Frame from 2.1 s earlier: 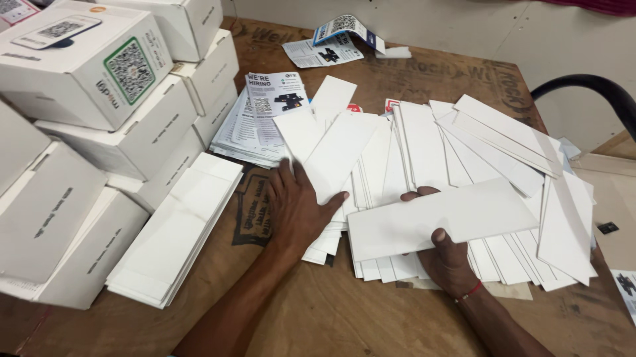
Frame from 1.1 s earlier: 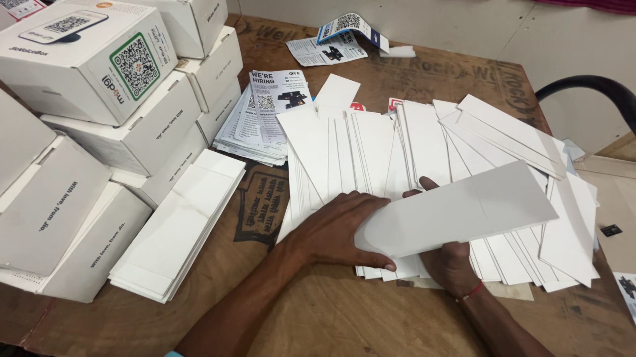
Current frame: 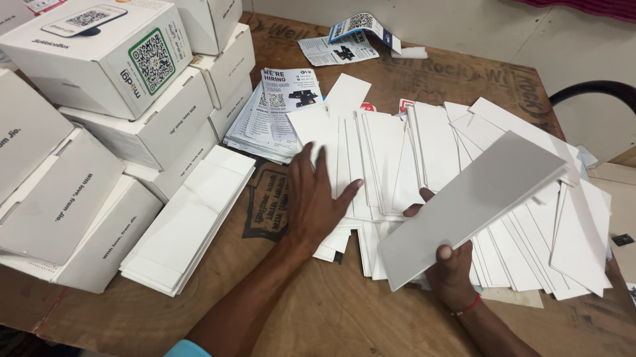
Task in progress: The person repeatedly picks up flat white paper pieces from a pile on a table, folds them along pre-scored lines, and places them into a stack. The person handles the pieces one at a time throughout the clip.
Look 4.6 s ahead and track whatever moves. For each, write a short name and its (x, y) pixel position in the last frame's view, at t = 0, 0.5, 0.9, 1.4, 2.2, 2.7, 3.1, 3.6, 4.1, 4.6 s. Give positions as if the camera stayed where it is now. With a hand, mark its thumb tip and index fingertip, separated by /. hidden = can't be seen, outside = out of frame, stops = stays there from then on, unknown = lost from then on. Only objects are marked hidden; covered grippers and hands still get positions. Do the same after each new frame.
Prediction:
bundle of white paper strips: (472, 210) (464, 211) (459, 213) (479, 209) (467, 216) (459, 198) (438, 209) (421, 207) (419, 205) (435, 207)
white paper strip: (314, 137) (321, 147) (294, 119) (445, 209) (458, 215) hidden hidden hidden hidden hidden
left hand: (358, 185)/(322, 153) (323, 171)/(303, 160) (284, 147)/(272, 138) (383, 210)/(391, 192) (410, 286)/(425, 212) (408, 277)/(409, 185) (406, 273)/(411, 184) (404, 272)/(411, 186) (409, 273)/(410, 181) (413, 274)/(419, 188)
right hand: (443, 251)/(427, 195) (447, 245)/(424, 197) (445, 244)/(420, 199) (451, 237)/(427, 203) (412, 271)/(429, 198) (400, 264)/(412, 224) (389, 275)/(396, 230) (391, 281)/(389, 228) (389, 277)/(391, 230) (392, 276)/(394, 223)

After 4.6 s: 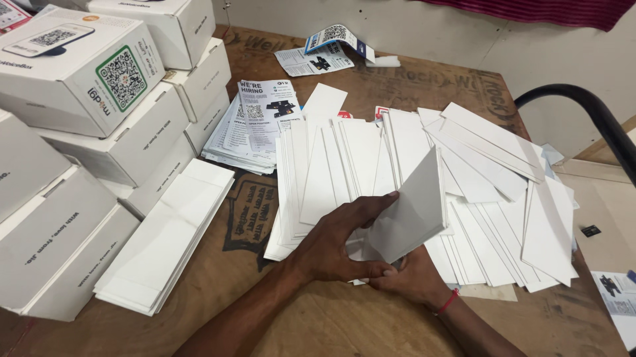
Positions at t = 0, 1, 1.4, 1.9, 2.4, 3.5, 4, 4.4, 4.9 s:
bundle of white paper strips: (409, 210) (439, 195) (440, 196) (443, 195) (453, 199) (412, 227) (414, 223) (399, 216) (415, 210)
white paper strip: (318, 180) (318, 180) (329, 173) (315, 167) (353, 137) hidden hidden hidden hidden
left hand: (390, 277)/(393, 193) (332, 195)/(306, 176) (307, 186)/(295, 180) (290, 175)/(274, 170) (298, 158)/(306, 147) (393, 293)/(396, 203) (391, 287)/(395, 199) (392, 286)/(394, 196) (334, 191)/(308, 160)
right hand: (373, 280)/(373, 227) (389, 251)/(386, 212) (389, 250)/(385, 214) (393, 247)/(385, 219) (397, 245)/(387, 220) (375, 277)/(382, 224) (378, 286)/(377, 220) (373, 285)/(373, 231) (372, 276)/(374, 231)

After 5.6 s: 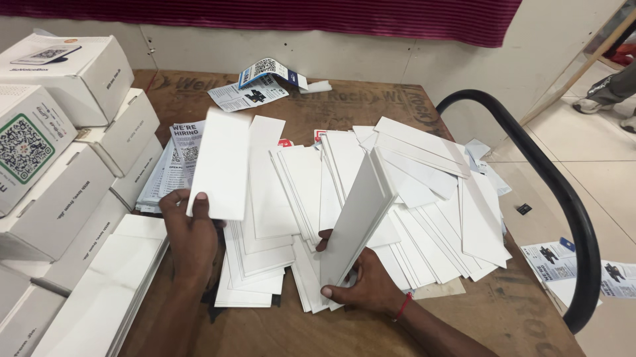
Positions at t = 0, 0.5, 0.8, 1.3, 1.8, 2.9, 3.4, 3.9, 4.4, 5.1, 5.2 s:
bundle of white paper strips: (358, 218) (408, 211) (365, 221) (317, 228) (346, 228) (341, 233) (344, 228) (362, 225) (385, 232) (335, 238) (340, 237)
white paper strip: (223, 166) (354, 202) (344, 200) hidden hidden hidden hidden hidden hidden hidden hidden
white paper strip: hidden (244, 198) (244, 198) (244, 198) (244, 198) (241, 188) (247, 149) (349, 218) hidden hidden hidden
left hand: (203, 197)/(194, 193) (316, 243)/(319, 227) (321, 258)/(322, 231) (331, 289)/(315, 221) (337, 295)/(329, 223) (240, 217)/(218, 208) (257, 208)/(229, 186) (320, 290)/(322, 219) (329, 279)/(342, 228) (331, 307)/(327, 225) (315, 256)/(307, 204)
right hand: (323, 292)/(321, 240) (337, 283)/(344, 241) (327, 295)/(325, 251) (322, 292)/(328, 223) (327, 299)/(324, 244) (320, 300)/(321, 240) (324, 298)/(323, 238) (325, 297)/(334, 247) (323, 291)/(336, 230) (322, 308)/(318, 250) (322, 303)/(319, 246)

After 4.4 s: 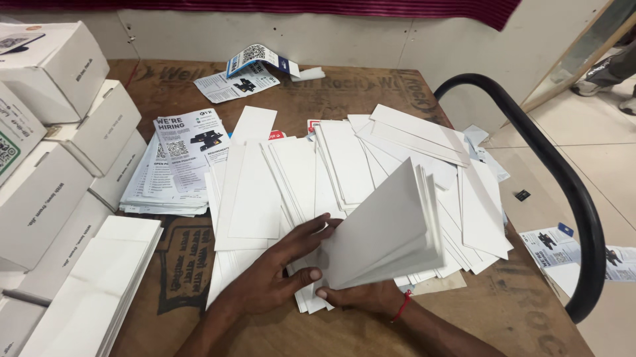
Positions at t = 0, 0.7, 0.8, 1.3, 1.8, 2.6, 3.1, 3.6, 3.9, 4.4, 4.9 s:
bundle of white paper strips: (383, 230) (331, 236) (336, 235) (338, 229) (351, 220) (351, 211) (354, 223) (328, 231) (345, 233) stops
white paper strip: (254, 193) (254, 193) (254, 193) (227, 186) (226, 186) (235, 152) (345, 223) hidden hidden hidden hidden
white paper strip: hidden hidden hidden hidden hidden hidden (246, 199) (246, 199) (246, 199) (246, 199) (221, 188)
left hand: (324, 280)/(338, 227) (326, 310)/(321, 223) (309, 257)/(300, 201) (213, 216)/(184, 193) (239, 228)/(185, 213) (257, 213)/(202, 190) (328, 299)/(322, 210) (327, 302)/(324, 223) (329, 306)/(322, 224) (273, 229)/(233, 203) (253, 225)/(187, 204)
right hand: (319, 292)/(331, 228) (317, 311)/(313, 250) (318, 306)/(314, 245) (317, 304)/(316, 242) (317, 300)/(314, 249) (315, 295)/(314, 245) (323, 296)/(325, 242) (321, 306)/(319, 240) (322, 306)/(320, 243) (315, 307)/(312, 246) (316, 307)/(315, 244)

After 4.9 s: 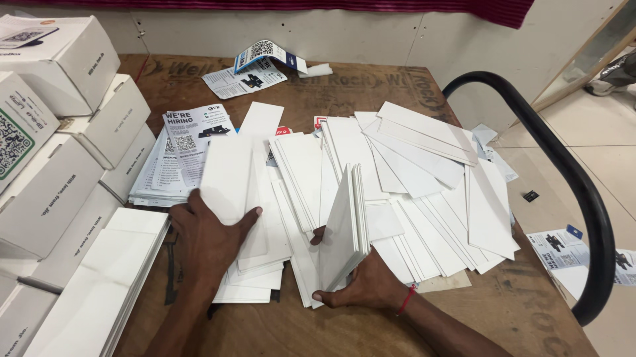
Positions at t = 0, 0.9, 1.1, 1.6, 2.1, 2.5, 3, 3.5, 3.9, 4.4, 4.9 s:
bundle of white paper strips: (344, 228) (356, 226) (381, 234) (321, 229) (348, 234) (351, 235) (340, 236) (338, 235) (349, 230) (356, 226) (370, 246)
white paper strip: (226, 180) (342, 225) (362, 230) (311, 222) hidden hidden hidden hidden hidden hidden hidden
white paper strip: hidden (239, 202) (239, 202) (239, 202) (239, 202) (239, 202) (239, 202) (231, 182) (321, 187) (343, 218) hidden
left hand: (257, 218)/(193, 197) (338, 306)/(325, 209) (343, 310)/(330, 212) (337, 309)/(330, 213) (342, 313)/(330, 217) (345, 308)/(329, 224) (274, 216)/(217, 186) (259, 214)/(216, 186) (317, 266)/(291, 180) (336, 307)/(325, 205) (336, 317)/(333, 223)
right hand: (318, 300)/(318, 238) (326, 301)/(330, 240) (327, 307)/(326, 240) (328, 313)/(325, 237) (330, 317)/(318, 245) (329, 311)/(321, 245) (321, 310)/(313, 248) (319, 313)/(312, 247) (320, 308)/(316, 247) (327, 309)/(326, 241) (335, 310)/(321, 244)

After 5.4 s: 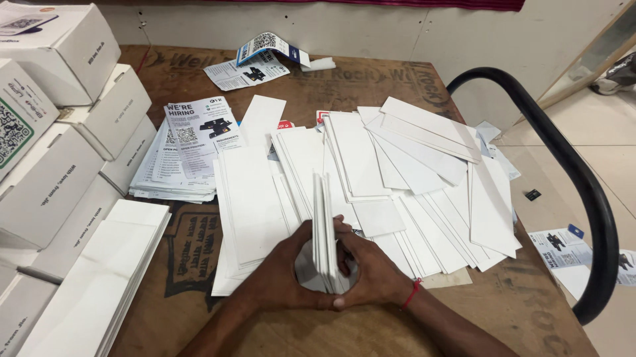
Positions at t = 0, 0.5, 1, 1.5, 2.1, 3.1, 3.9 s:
bundle of white paper strips: (326, 233) (337, 233) (258, 216) (309, 201) (316, 206) (337, 213) (236, 190)
left hand: (339, 308)/(339, 220) (347, 302)/(323, 219) (292, 235)/(301, 206) (216, 198)/(178, 170) (244, 194)/(257, 186) (305, 252)/(298, 188) (220, 245)/(189, 187)
right hand: (332, 307)/(326, 230) (329, 306)/(320, 240) (329, 260)/(333, 244) (381, 214)/(386, 200) (367, 213)/(376, 182) (380, 207)/(377, 192) (410, 194)/(371, 183)

